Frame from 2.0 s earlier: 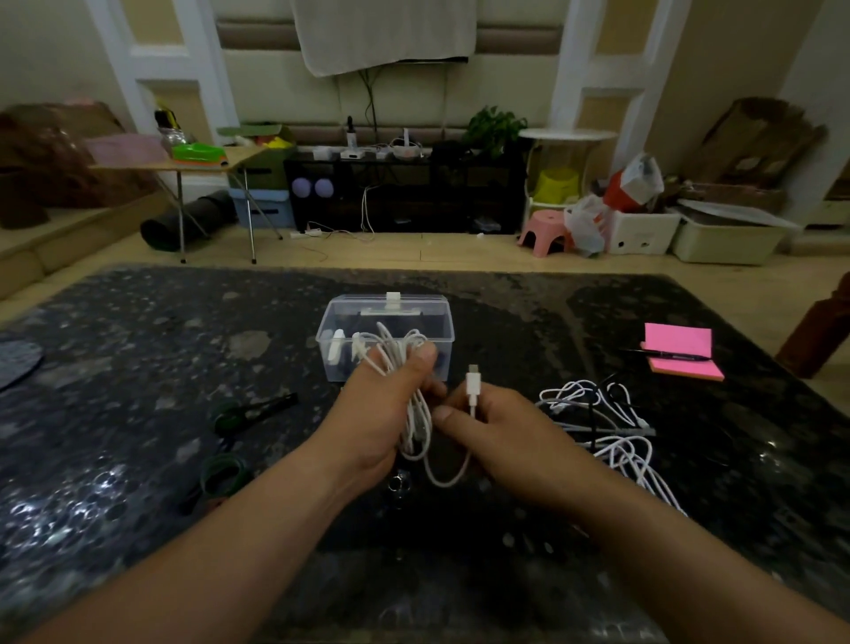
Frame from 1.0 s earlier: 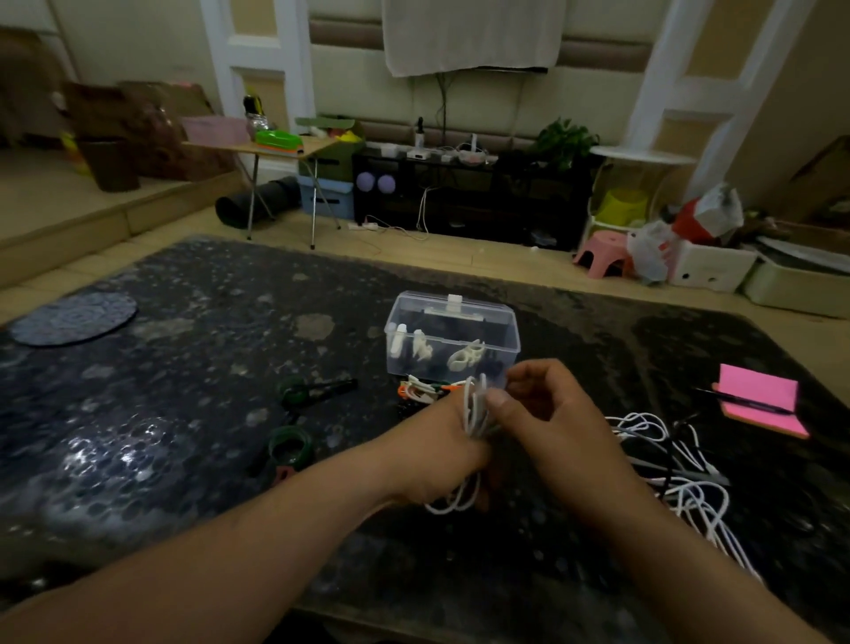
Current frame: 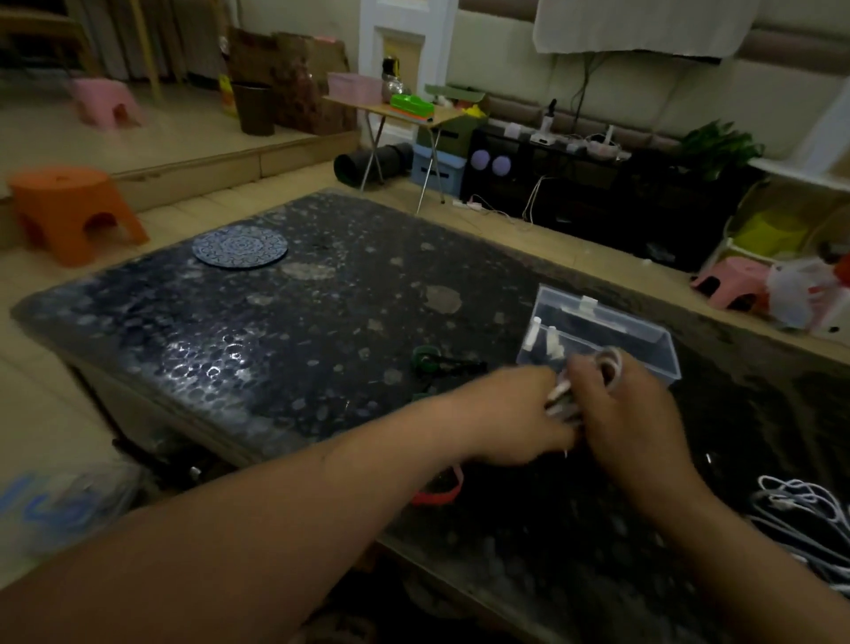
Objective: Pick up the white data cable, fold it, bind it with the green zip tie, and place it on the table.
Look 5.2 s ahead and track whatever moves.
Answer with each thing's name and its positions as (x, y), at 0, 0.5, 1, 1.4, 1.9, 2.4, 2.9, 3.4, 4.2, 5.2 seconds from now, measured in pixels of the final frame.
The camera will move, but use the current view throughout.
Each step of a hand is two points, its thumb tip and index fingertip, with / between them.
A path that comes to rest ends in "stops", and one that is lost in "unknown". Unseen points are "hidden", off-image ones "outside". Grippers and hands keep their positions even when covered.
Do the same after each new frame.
white data cable: (574, 390) (402, 254) (444, 258) (545, 341) (669, 365) (672, 383) (735, 403) (727, 396) (712, 376) (706, 393)
green cable tie: (424, 413) (424, 413) (428, 398) (593, 367) (726, 408) (794, 379) (678, 402) (678, 380) (696, 385) (677, 397)
left hand: (574, 436)/(567, 425) (420, 258)/(418, 285) (457, 280)/(461, 285) (563, 377)/(555, 381) (704, 393)/(697, 411) (688, 407)/(692, 416) (698, 473)/(727, 492) (697, 396)/(722, 409) (701, 340)/(705, 369) (707, 348)/(723, 401)
right hand: (573, 359)/(564, 381) (460, 411)/(446, 409) (427, 406)/(435, 418) (594, 387)/(573, 381) (743, 390)/(742, 422) (829, 394)/(798, 403) (705, 420)/(698, 439) (727, 410)/(724, 430) (733, 396)/(728, 378) (710, 413)/(700, 387)

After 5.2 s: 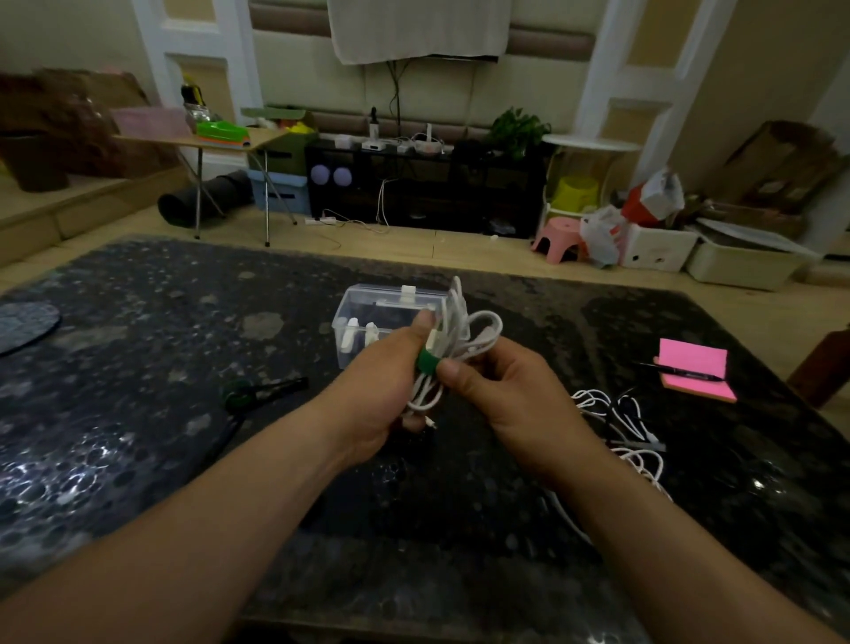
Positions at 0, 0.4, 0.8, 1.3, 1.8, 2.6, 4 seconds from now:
white data cable: (441, 351) (431, 352) (433, 347) (462, 351) (441, 343) (435, 341) (449, 397)
green cable tie: (426, 361) (421, 359) (422, 354) (445, 361) (433, 348) (434, 341) hidden
left hand: (429, 313)/(463, 352) (416, 302)/(454, 357) (415, 317)/(435, 338) (457, 384)/(449, 380) (437, 351)/(435, 378) (423, 341)/(459, 366) (443, 425)/(434, 396)
right hand: (443, 367)/(435, 347) (435, 368)/(428, 343) (436, 357)/(428, 365) (453, 362)/(453, 384) (455, 356)/(444, 375) (444, 355)/(451, 378) (422, 402)/(452, 382)

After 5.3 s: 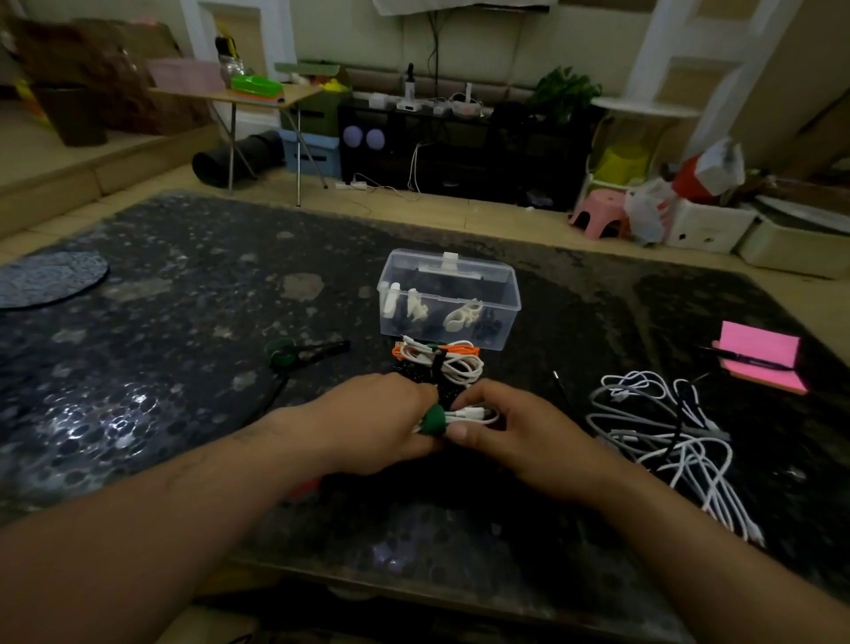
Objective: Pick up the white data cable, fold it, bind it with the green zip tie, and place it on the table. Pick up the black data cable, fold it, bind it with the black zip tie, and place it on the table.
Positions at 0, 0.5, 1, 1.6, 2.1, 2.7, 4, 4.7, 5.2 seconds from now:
white data cable: (454, 418) (437, 425) (473, 440) stops
black data cable: (679, 422) (679, 422) (679, 422) (677, 421) (696, 262) (652, 232) (587, 291) (525, 362) (548, 357)
left hand: (440, 444)/(423, 423) (409, 441)/(402, 405) (488, 411)/(468, 384) (649, 423)/(637, 388) (649, 253)/(656, 274) (602, 272)/(621, 283) (542, 289)/(571, 320) (562, 303)/(550, 312) (573, 339)/(561, 343)
right hand: (448, 430)/(452, 417) (451, 444)/(469, 413) (493, 402)/(507, 387) (781, 373)/(771, 349) (772, 326)/(777, 333) (645, 313)/(624, 318) (546, 345)/(545, 374) (510, 406)/(521, 443) (587, 374)/(591, 409)

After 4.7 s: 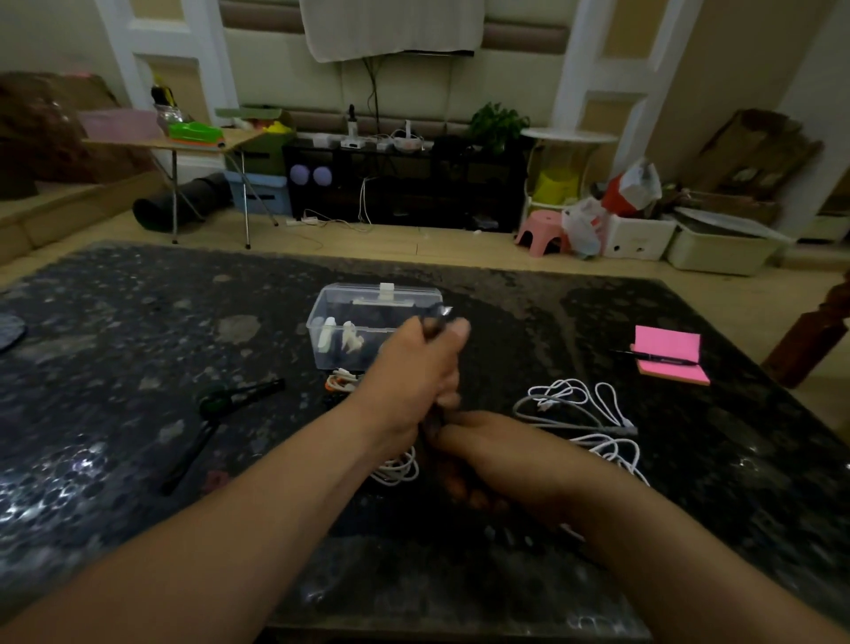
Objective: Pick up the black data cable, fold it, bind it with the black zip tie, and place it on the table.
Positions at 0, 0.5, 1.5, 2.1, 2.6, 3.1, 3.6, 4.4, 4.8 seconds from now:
black data cable: (434, 385) (456, 378) (434, 345) (358, 347) (397, 368) (442, 365) (378, 414) (98, 272) (126, 287)
left hand: (462, 326)/(452, 336) (475, 359)/(467, 364) (455, 327)/(474, 348) (377, 279)/(369, 304) (404, 308)/(447, 343) (474, 386)/(480, 386) (394, 448)/(385, 368) (112, 284)/(122, 320) (141, 299)/(147, 337)
right hand: (425, 428)/(434, 463) (488, 390)/(499, 422) (450, 375)/(438, 372) (430, 437)/(433, 460) (439, 382)/(437, 367) (462, 341)/(450, 345) (366, 389)/(365, 405) (256, 476)/(254, 476) (265, 483)/(264, 486)

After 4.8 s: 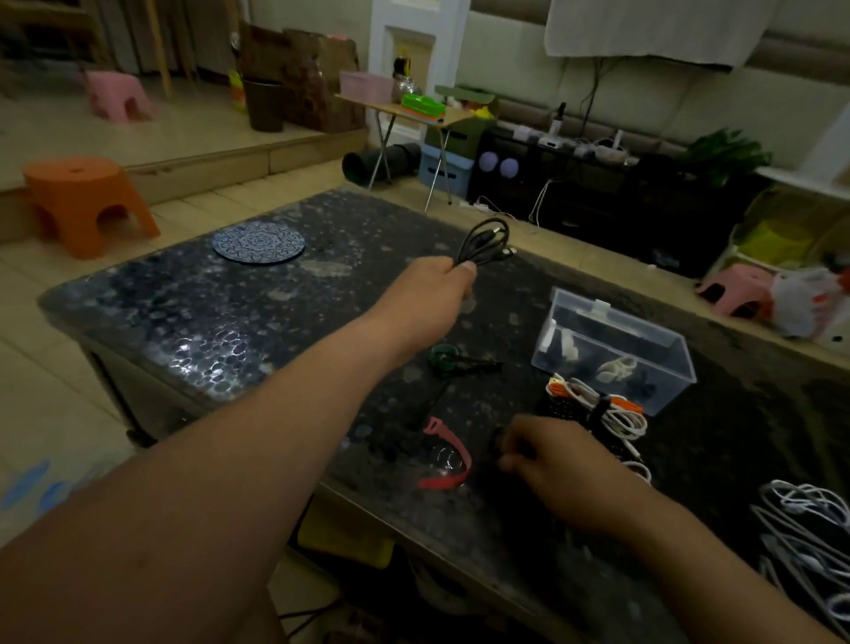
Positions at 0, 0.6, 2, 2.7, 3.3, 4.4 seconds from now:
black data cable: (475, 250) (704, 357) (815, 386) (817, 396) (795, 393) (754, 420)
black cable tie: (498, 444) (684, 366) (764, 389) (761, 401) (747, 396) (716, 418)
left hand: (470, 262)/(466, 296) (665, 370)/(676, 392) (741, 375)/(758, 388) (759, 383)/(747, 404) (742, 379)/(746, 400) (717, 395)/(697, 422)
right hand: (504, 459)/(509, 463) (677, 383)/(680, 381) (770, 406)/(757, 408) (759, 411)/(739, 412) (758, 405)/(753, 414) (719, 428)/(703, 430)

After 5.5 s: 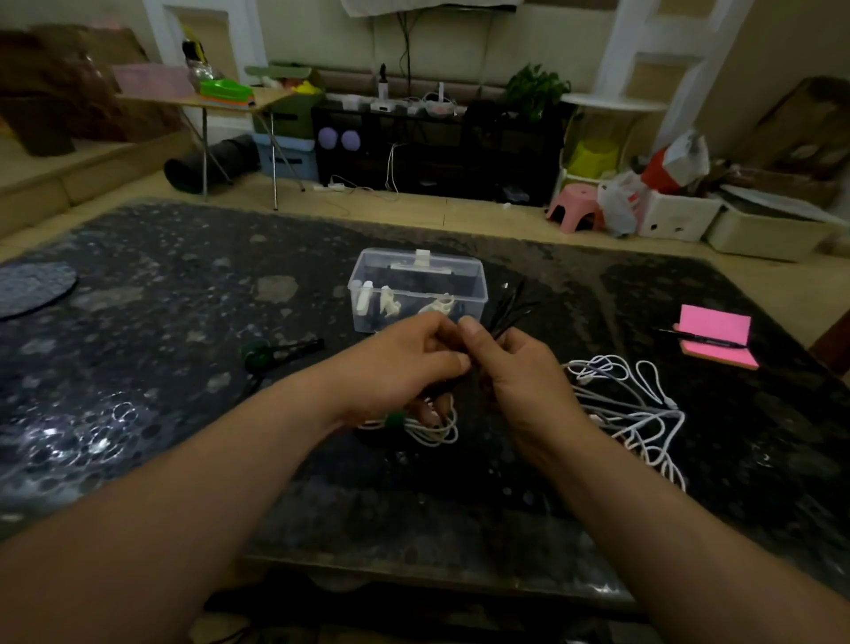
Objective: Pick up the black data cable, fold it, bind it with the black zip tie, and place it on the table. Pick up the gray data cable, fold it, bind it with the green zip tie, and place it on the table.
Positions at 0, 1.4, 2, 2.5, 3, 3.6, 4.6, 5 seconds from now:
black data cable: (494, 323) hidden (376, 381) stops
gray data cable: (624, 405) (624, 405) (624, 405) (600, 383) (677, 302) (617, 304) (525, 284) (577, 315)
left hand: (465, 354)/(467, 352) (443, 346)/(431, 356) (539, 348)/(525, 361) (528, 360)/(516, 370) (597, 347)/(548, 345) (616, 380)/(572, 308) (501, 303)/(498, 284) (556, 337)/(555, 315)
right hand: (458, 315)/(471, 354) (507, 332)/(515, 338) (567, 408)/(593, 349) (602, 326)/(621, 343) (733, 203)/(713, 232) (635, 250)/(577, 273) (618, 396)/(614, 399) (554, 304)/(526, 322)

